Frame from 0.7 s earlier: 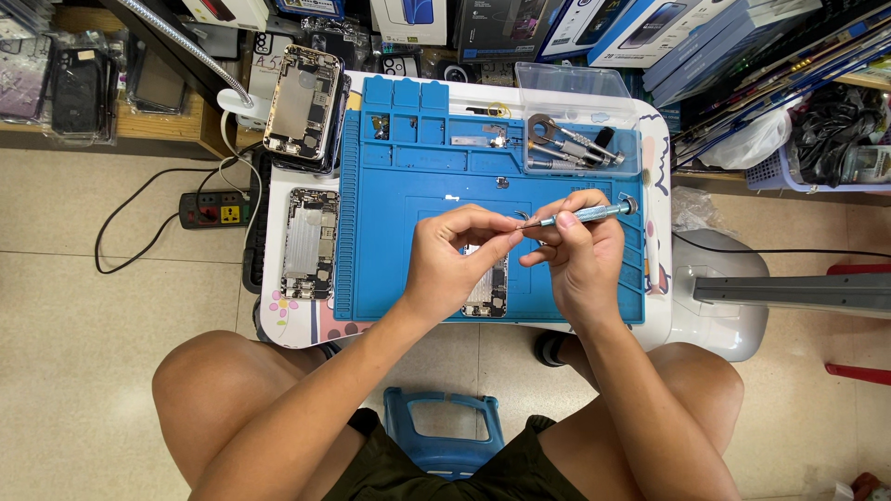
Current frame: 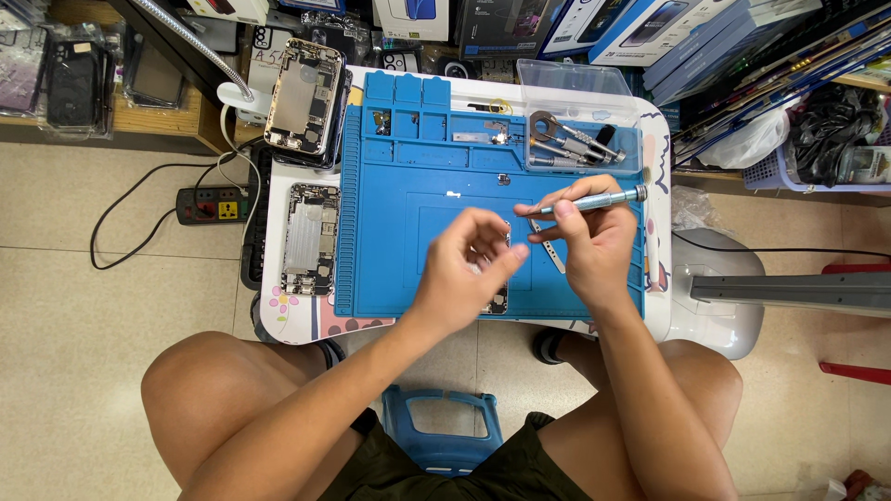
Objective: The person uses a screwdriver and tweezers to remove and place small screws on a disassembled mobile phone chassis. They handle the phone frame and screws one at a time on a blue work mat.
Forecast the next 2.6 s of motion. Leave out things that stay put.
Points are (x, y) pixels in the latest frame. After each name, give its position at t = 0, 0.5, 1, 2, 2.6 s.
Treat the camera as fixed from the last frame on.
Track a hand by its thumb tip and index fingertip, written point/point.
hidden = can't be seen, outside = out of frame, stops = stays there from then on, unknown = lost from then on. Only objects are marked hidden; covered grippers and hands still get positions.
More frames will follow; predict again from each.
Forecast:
silver-blue precision screwdriver: (590, 202) (518, 208) (501, 212) (494, 214) (483, 210)
left hand: (524, 252)/(510, 230) (498, 317)/(487, 263) stops
right hand: (559, 201)/(566, 200) (500, 213)/(506, 213) (483, 216)/(490, 215) (476, 216)/(482, 214) (470, 216)/(496, 165)

